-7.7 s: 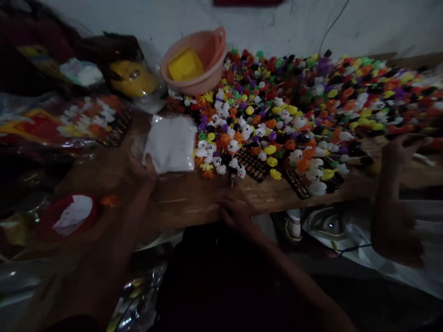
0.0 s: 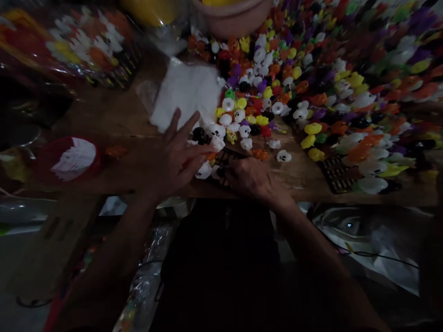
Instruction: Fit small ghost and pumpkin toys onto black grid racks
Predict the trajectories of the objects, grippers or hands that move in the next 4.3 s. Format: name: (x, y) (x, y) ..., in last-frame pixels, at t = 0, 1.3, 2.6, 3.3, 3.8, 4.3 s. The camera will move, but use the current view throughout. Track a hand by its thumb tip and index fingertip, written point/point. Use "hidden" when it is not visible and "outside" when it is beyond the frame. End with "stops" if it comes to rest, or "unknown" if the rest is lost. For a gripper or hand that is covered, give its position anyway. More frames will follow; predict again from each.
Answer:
yellow ghost toy with purple base: hidden hidden (240, 163) (228, 169) (226, 160) (225, 162)
right hand: (227, 172)/(229, 174) (284, 129)/(280, 129) (231, 174)/(229, 177) (210, 171)/(217, 174) (210, 171)/(213, 172) (209, 173)/(216, 176)

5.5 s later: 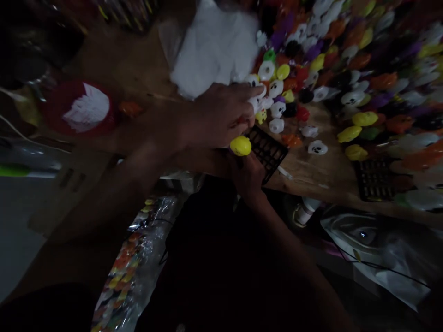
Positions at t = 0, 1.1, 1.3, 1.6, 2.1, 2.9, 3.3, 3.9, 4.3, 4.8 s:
black grid rack with a few toys: (263, 152) (270, 145) (269, 146) (269, 147) (267, 153) (270, 148) (264, 149) (260, 150) (257, 151) (256, 151)
orange pumpkin toy: hidden hidden hidden hidden hidden hidden hidden hidden (319, 91) (311, 144)
black toy with white base: hidden hidden hidden hidden (262, 121) (245, 128) (240, 134) (235, 134) stops
left hand: (240, 125)/(248, 127) (255, 124)/(255, 123) (253, 123)/(252, 122) (253, 100)/(256, 91) (245, 130)/(257, 101) (245, 117)/(256, 105) (241, 116)/(249, 121) (236, 116)/(255, 118) (240, 117)/(252, 115) unknown
right hand: (231, 152)/(232, 153) (230, 162)/(227, 161) (250, 155)/(244, 150) (267, 130)/(262, 122) (269, 117)/(262, 117) (243, 134)/(238, 128) (235, 137)/(233, 134) unknown

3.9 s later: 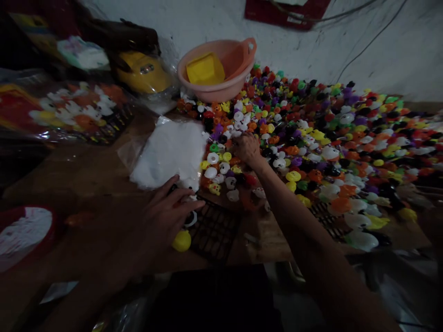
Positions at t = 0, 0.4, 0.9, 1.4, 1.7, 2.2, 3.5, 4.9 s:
orange pumpkin toy: hidden (249, 166) (258, 208) (268, 203) (277, 188) (298, 216) (264, 250) (259, 254)

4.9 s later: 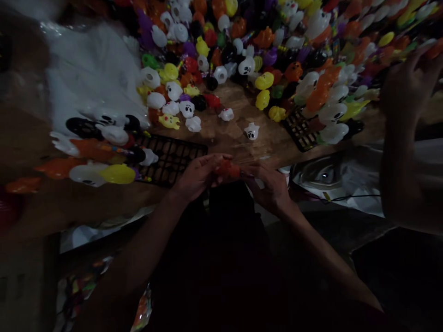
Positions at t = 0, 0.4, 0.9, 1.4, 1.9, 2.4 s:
orange pumpkin toy: (227, 170) (240, 170) (239, 176) (246, 170) (208, 170) (196, 124)
left hand: (231, 159)/(234, 162) (241, 161)/(243, 164) (243, 169)/(240, 172) (249, 171)/(250, 163) (221, 172)/(205, 140) (117, 171)/(107, 149)
right hand: (243, 176)/(236, 174) (251, 179)/(247, 173) (246, 182)/(241, 174) (245, 182)/(240, 175) (220, 173)/(214, 169) (204, 137)/(209, 132)

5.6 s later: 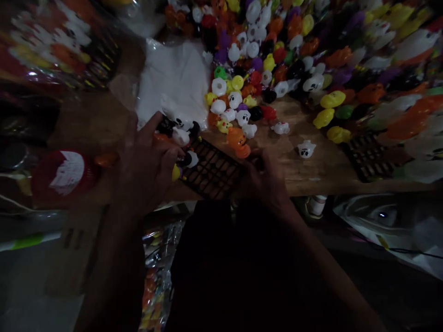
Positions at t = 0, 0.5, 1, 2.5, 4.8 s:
black grid rack with a few toys: (211, 171) (200, 177) hidden (177, 187) (210, 188)
black grid rack with many toys: (370, 157) (370, 157) (370, 157) (370, 157) (381, 170)
orange pumpkin toy: (237, 138) (199, 145) (189, 154) (171, 161) (176, 168)
left hand: (175, 150)/(181, 157) (176, 153)/(176, 164) unknown
right hand: (244, 162)/(242, 157) (193, 162)/(189, 161) (187, 167)/(188, 166) (179, 168)/(186, 166) (326, 191)/(324, 181)

